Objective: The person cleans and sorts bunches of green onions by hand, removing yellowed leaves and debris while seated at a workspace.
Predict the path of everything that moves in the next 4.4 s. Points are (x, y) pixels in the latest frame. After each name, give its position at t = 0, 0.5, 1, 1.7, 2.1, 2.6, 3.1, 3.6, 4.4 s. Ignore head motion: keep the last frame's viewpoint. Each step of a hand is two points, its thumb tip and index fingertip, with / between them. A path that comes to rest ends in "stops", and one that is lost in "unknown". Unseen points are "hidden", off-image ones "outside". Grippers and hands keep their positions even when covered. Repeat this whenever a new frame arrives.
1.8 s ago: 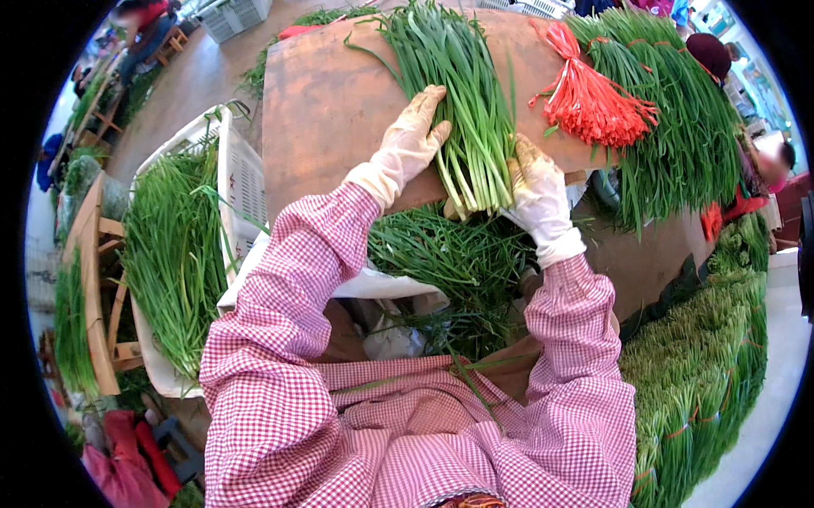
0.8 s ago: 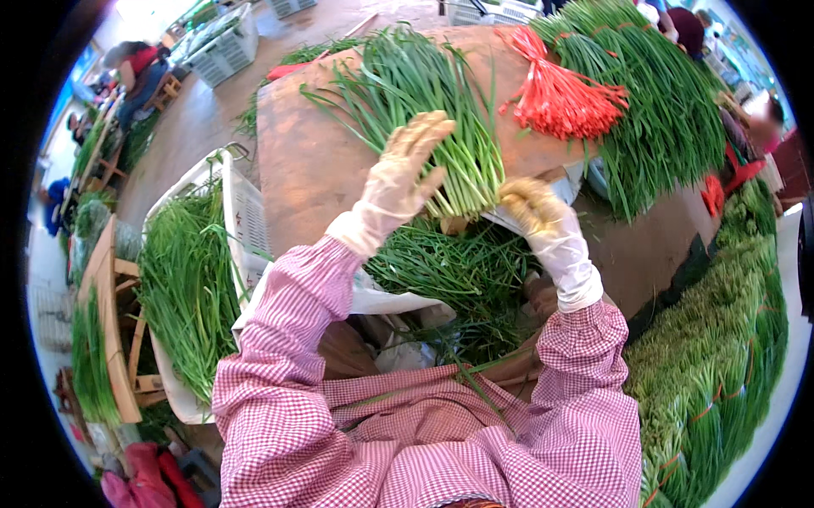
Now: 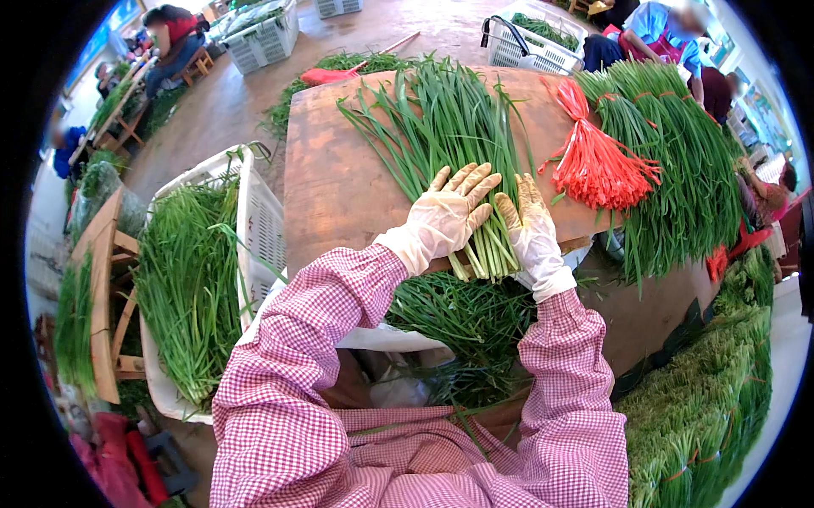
large leafy bunch of green onions: hidden hidden hidden (181, 327) (176, 336) (170, 330) (165, 334) (179, 334) (123, 380)
left hand: (486, 211)/(494, 176) (506, 205)/(515, 172) (226, 325)/(182, 290) (179, 362)/(184, 372) (173, 366)/(187, 363) (179, 371)/(193, 366) (157, 379)/(172, 371) (173, 372)/(191, 363) (176, 441)/(176, 415)
right hand: (496, 204)/(523, 179) (494, 218)/(514, 175) (494, 222)/(476, 182) (209, 357)/(227, 352) (199, 359)/(214, 351) (199, 383)/(199, 357) (195, 307)/(194, 307) (197, 336)/(201, 345) (156, 416)/(151, 359)

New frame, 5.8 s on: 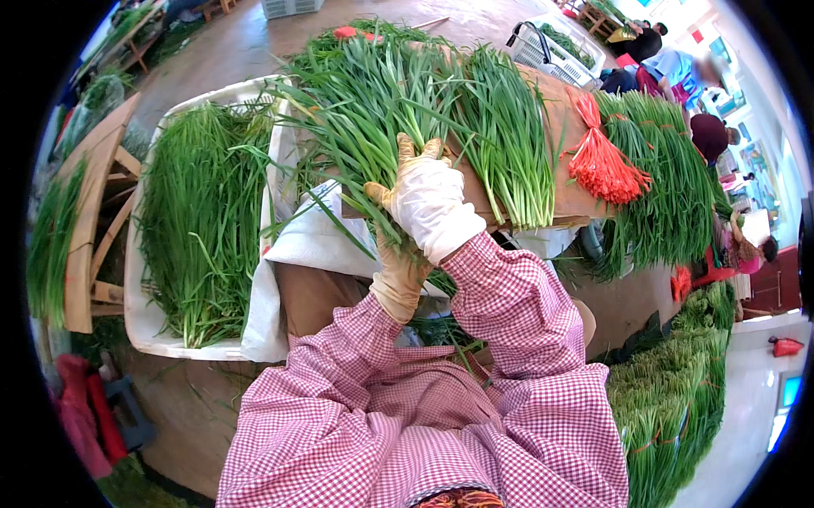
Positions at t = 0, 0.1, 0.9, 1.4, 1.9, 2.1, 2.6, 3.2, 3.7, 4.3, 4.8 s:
small bunch of trimmed green onions: (510, 135) (510, 135) (519, 115) (542, 153) stops
large leafy bunch of green onions: (375, 124) (377, 125) (388, 139) (400, 155) (417, 208) (422, 211) (411, 211) (417, 198) (404, 257) (401, 259) (417, 244)
left hand: (368, 217)/(416, 185) (373, 211)/(414, 190) (374, 214)/(403, 185) (395, 233)/(439, 213) (392, 315)/(437, 306) (388, 321)/(434, 306) (379, 314)/(383, 285) (397, 236)/(409, 231) (390, 314)/(395, 294) (381, 199)/(389, 202) (409, 155)/(421, 147)
right hand: (374, 187)/(415, 136) (375, 193)/(417, 137) (500, 169)/(534, 143) (490, 163)/(487, 156) (460, 256)/(487, 227) (472, 265)/(491, 240) (476, 260)/(450, 254) (461, 245)/(444, 238) (442, 311)/(420, 300) (449, 200)/(424, 205) (482, 209)/(446, 175)

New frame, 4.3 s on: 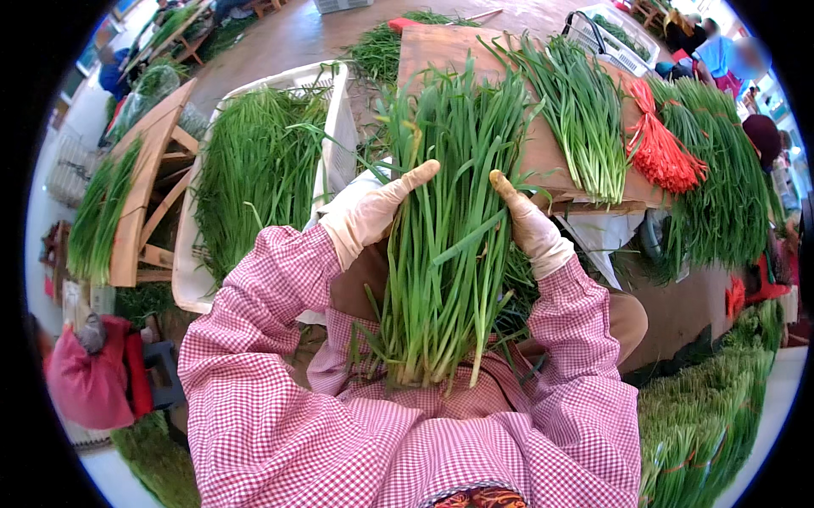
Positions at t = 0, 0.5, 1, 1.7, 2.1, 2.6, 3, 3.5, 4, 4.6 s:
large leafy bunch of green onions: (448, 229) (455, 198) (454, 228) (507, 48) (504, 46) (513, 38) (518, 46) (517, 46) (511, 67) (525, 54)
left hand: (428, 163)/(439, 171) (439, 100)/(459, 104) (490, 57)/(512, 69) outside outside outside unknown
right hand: (498, 171)/(475, 178) (519, 159)/(487, 134) (470, 128)/(451, 121) outside outside outside outside outside outside outside

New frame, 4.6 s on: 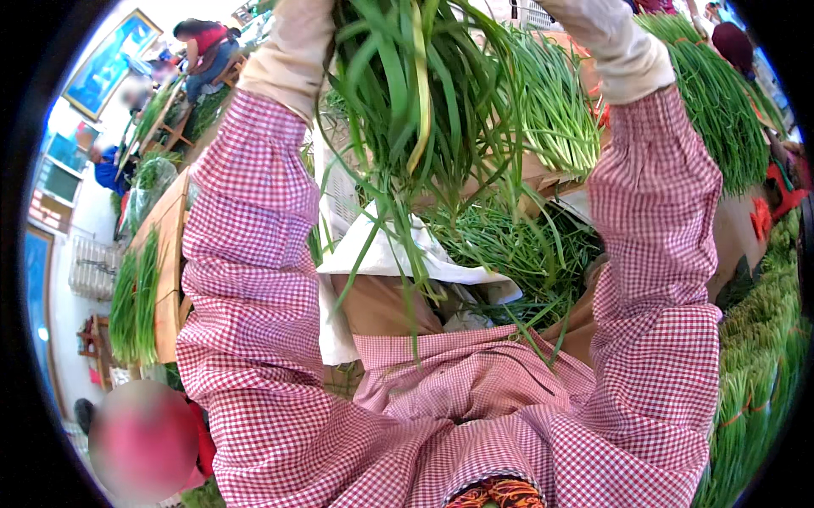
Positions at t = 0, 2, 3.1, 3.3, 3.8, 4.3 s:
large leafy bunch of green onions: (420, 83) (321, 106) (302, 119) (319, 157) (335, 206) (306, 176)
left hand: outside outside (153, 0)/outside outside (219, 81)/(241, 63) (138, 100)/(180, 51)
right hand: outside (508, 284)/(513, 262) (558, 189)/(537, 164) outside (462, 233)/(412, 243) (440, 249)/(437, 261)

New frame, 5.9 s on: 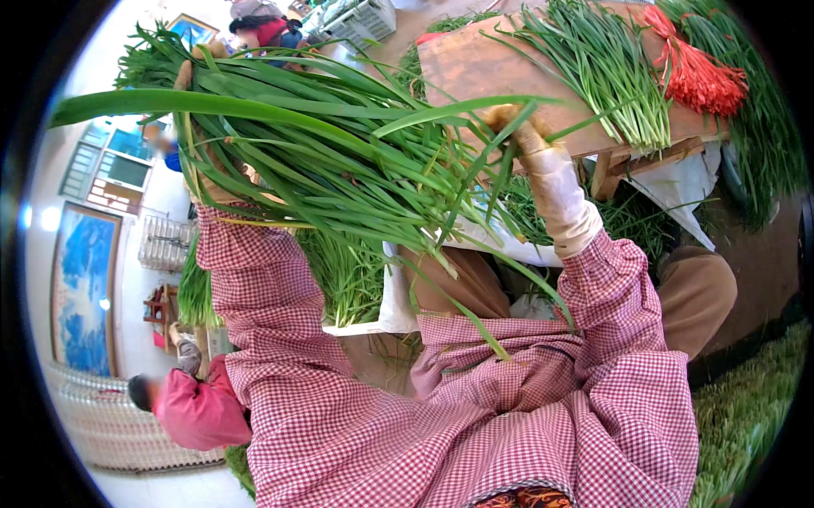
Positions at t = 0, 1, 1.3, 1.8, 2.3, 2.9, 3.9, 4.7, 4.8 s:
large leafy bunch of green onions: (318, 150) (302, 151) (305, 167) (332, 155) (314, 162) (358, 141) (339, 147) (340, 113) (348, 112)
left hand: (183, 76)/(203, 47) (153, 102)/(166, 85) (157, 92)/(172, 75) (182, 77)/(207, 52) (166, 116)/(187, 91) (194, 95)/(215, 63) (192, 101)/(209, 76) (165, 87)/(182, 67) (169, 81)/(186, 62)
right hand: (504, 123)/(484, 117) (553, 256)/(548, 250) (524, 189)/(524, 157) (483, 130)/(464, 142) (545, 231)/(533, 234) (494, 181)/(473, 163) (510, 193)/(477, 187) (555, 199)/(524, 203) (516, 192)/(488, 185)

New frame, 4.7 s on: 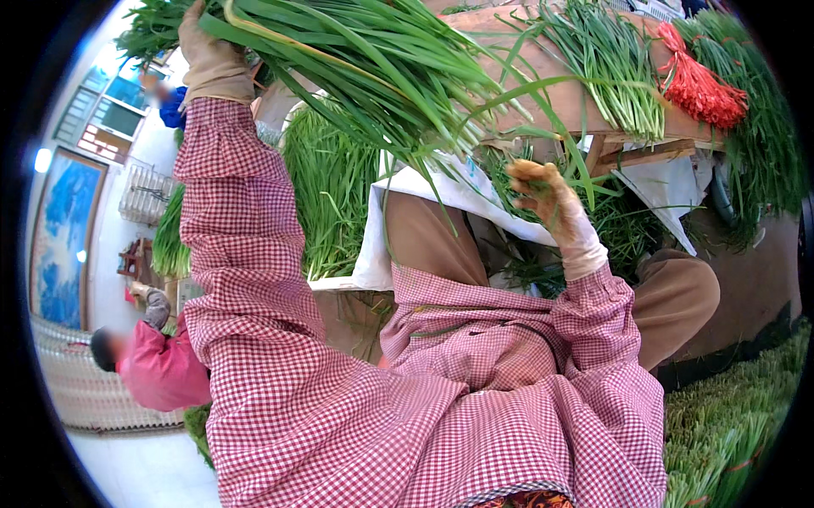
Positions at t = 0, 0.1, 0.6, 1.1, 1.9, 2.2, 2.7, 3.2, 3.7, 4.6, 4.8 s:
large leafy bunch of green onions: (356, 61) (364, 62) (369, 70) (384, 79) (346, 67) (348, 68) (328, 86) (345, 76) (319, 103) (346, 111) (349, 104)
left hand: (195, 9)/outside (201, 5)/outside (211, 4)/outside outside outside outside (200, 23)/(229, 7) (202, 7)/outside (196, 27)/(224, 5) (198, 15)/(205, 23) (197, 5)/(204, 15)
right hand: (552, 165)/(521, 166) (516, 151)/(489, 144) (491, 111)/(471, 98) (531, 155)/(497, 140) (435, 118)/(435, 104) (437, 112)/(435, 98) (546, 220)/(542, 234) (448, 101)/(458, 82) (527, 164)/(525, 171) (503, 150)/(465, 125) (489, 156)/(461, 132)

